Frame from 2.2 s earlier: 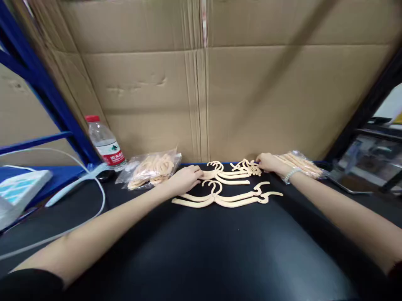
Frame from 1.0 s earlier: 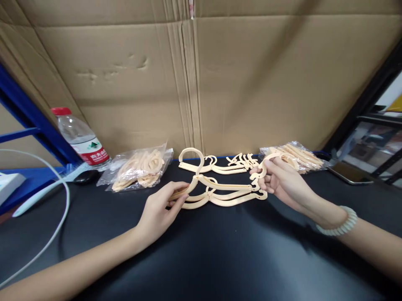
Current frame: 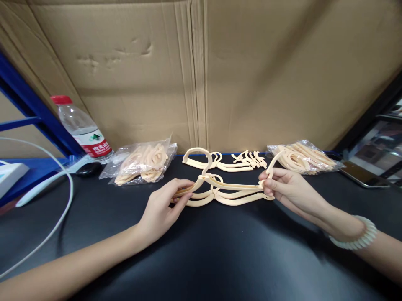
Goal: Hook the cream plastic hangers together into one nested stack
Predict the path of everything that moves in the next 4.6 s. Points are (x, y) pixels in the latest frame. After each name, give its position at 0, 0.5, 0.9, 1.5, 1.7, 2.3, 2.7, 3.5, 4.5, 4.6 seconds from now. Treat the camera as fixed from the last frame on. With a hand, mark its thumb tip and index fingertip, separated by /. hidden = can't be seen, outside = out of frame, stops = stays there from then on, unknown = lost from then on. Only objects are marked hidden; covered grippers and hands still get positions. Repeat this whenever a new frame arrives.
cream plastic hanger: (206, 179) (209, 184) (210, 184) (206, 172) (199, 167) (214, 199) (214, 200) (217, 196) stops
cream plastic hook piece: (271, 168) (270, 175) (268, 175) (275, 174) (275, 172) (277, 201) (277, 194) stops
left hand: (190, 193)/(192, 186) (189, 193)/(193, 189) (189, 194)/(194, 190) (188, 191)/(192, 185) (187, 188)/(187, 182) (193, 213)/(190, 217) (194, 211)/(200, 203) (190, 203)/(207, 193) (190, 207)/(206, 198) (191, 206)/(206, 199)
right hand: (262, 181)/(261, 179) (260, 181)/(266, 187) (260, 184)/(265, 187) (259, 183)/(261, 182) (272, 171)/(264, 168) (276, 200)/(279, 199) (268, 180)/(262, 182) (248, 205)/(239, 182) (266, 168)/(261, 172) (268, 167)/(263, 170)

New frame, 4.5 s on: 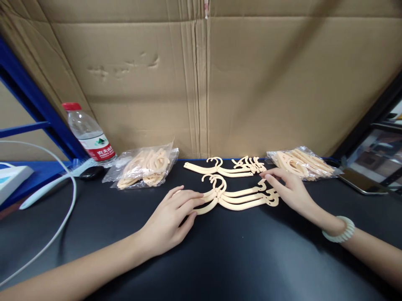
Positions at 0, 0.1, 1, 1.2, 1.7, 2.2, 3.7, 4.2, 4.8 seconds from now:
cream plastic hanger: (217, 171) (217, 171) (217, 170) (217, 171) (210, 156) (202, 166) (204, 183) (209, 190) (213, 195)
cream plastic hook piece: hidden hidden hidden (252, 162) (252, 162) (264, 154) (273, 167) (265, 176) (263, 178)
left hand: (192, 211)/(208, 202) (192, 211)/(207, 203) (201, 174)/(204, 173) (203, 172)/(202, 175) (198, 165)/(198, 166) (192, 181)/(197, 178) (192, 197)/(195, 194) (192, 199)/(197, 196) (190, 200)/(198, 198)
right hand: (266, 174)/(261, 177) (268, 173)/(263, 175) (251, 166)/(254, 169) (254, 166)/(255, 171) (255, 163)/(250, 161) (264, 150)/(264, 153) (258, 180)/(264, 181) (260, 188)/(261, 190) (257, 194)/(260, 193)

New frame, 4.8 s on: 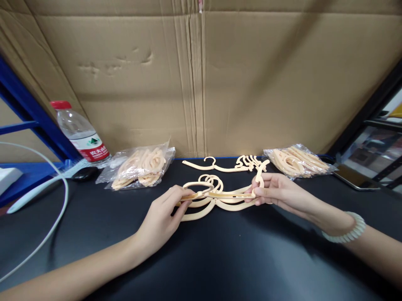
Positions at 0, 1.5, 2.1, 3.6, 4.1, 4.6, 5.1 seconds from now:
cream plastic hanger: (209, 194) (216, 203) stops
cream plastic hanger: (213, 167) (213, 167) (213, 167) (213, 167) (213, 167) (213, 168) (214, 147)
cream plastic hook piece: (259, 176) (274, 196) (270, 192) stops
cream plastic hook piece: hidden hidden hidden hidden hidden (247, 163) (255, 145)
left hand: (187, 200)/(195, 197) (194, 213)/(200, 214) (188, 207)/(197, 208) (189, 210)/(199, 210) (190, 170)/(196, 169) (201, 171)/(201, 167) (201, 156)/(198, 153)
right hand: (253, 192)/(256, 191) (275, 193)/(277, 196) (273, 183)/(270, 188) unknown

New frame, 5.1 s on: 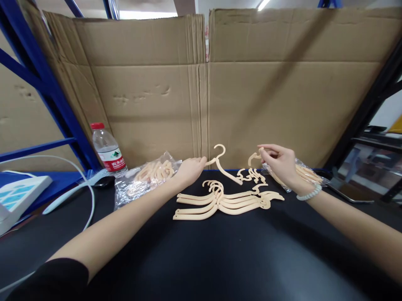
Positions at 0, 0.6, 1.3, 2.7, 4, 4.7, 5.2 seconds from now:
cream plastic hanger: (217, 160) (205, 180) (211, 195) (214, 198) stops
cream plastic hook piece: (252, 159) (259, 163) (258, 181) (254, 187) (262, 183) (263, 184) (266, 184)
left hand: (206, 168)/(204, 165) (194, 194)/(197, 185) (194, 204)/(199, 199) (194, 206)/(201, 202) (195, 208)/(201, 202) (196, 209)/(202, 203) (196, 212)/(205, 209)
right hand: (261, 150)/(257, 149) (261, 174)/(262, 172) (252, 195)/(252, 195) (251, 194)/(251, 199) (256, 189)/(255, 195) (253, 194)/(255, 195) (252, 194)/(256, 195)

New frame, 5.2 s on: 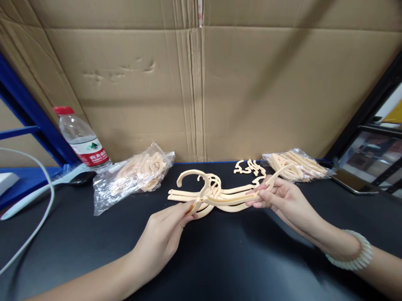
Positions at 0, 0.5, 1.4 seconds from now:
cream plastic hanger: (206, 199) (192, 179) (217, 211)
left hand: (188, 215)/(199, 210) (185, 201)/(188, 191) (199, 223)/(206, 199)
right hand: (256, 192)/(259, 191) (274, 173)/(269, 172) (258, 199)/(250, 182)

